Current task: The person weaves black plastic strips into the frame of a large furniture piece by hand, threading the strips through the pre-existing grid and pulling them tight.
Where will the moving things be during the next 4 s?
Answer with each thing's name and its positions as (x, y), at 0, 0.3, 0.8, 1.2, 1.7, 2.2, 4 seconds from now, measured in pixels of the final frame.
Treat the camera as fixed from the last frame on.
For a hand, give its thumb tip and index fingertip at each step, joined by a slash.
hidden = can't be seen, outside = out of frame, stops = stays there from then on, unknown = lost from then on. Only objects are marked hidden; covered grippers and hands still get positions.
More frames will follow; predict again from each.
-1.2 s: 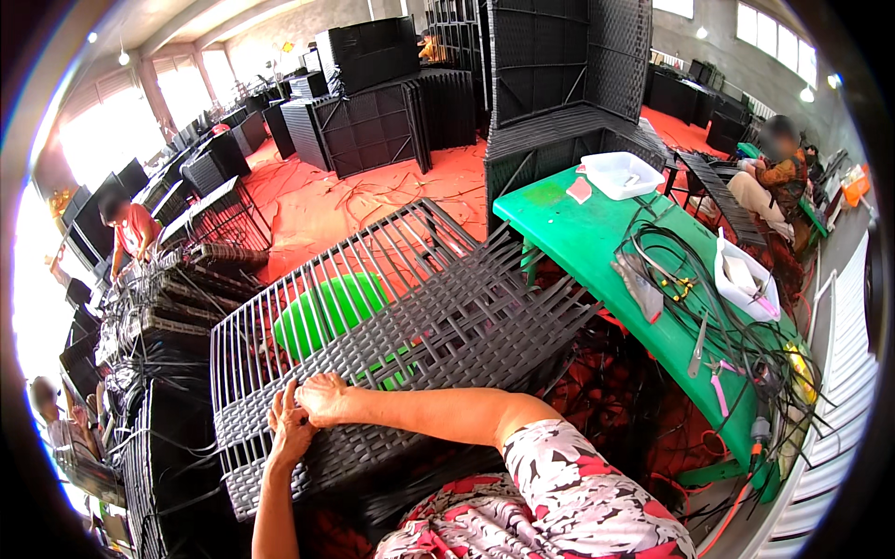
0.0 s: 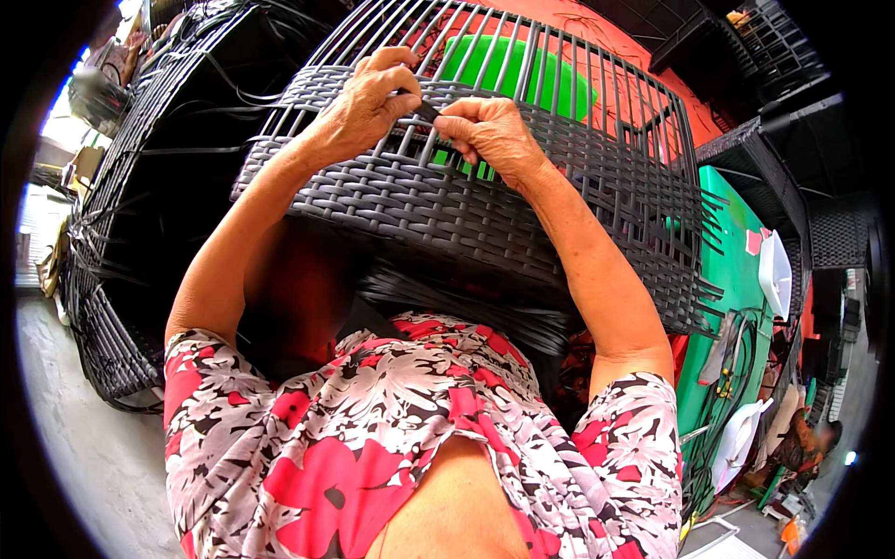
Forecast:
black plastic weaving strip: (428, 112) (435, 124) (422, 139) (419, 125) (385, 104) (369, 124) (349, 121)
left hand: (413, 99)/(410, 96) (400, 143)/(409, 134) (406, 150)/(413, 140) (404, 136)/(402, 132) (365, 105)/(369, 84) (358, 146)/(368, 137) (341, 131)/(343, 124)
right hand: (437, 122)/(436, 128) (454, 129)/(450, 126) (431, 143)/(432, 142) (429, 123)/(434, 119) (403, 113)/(399, 115) (379, 135)/(389, 130) (353, 122)/(359, 112)

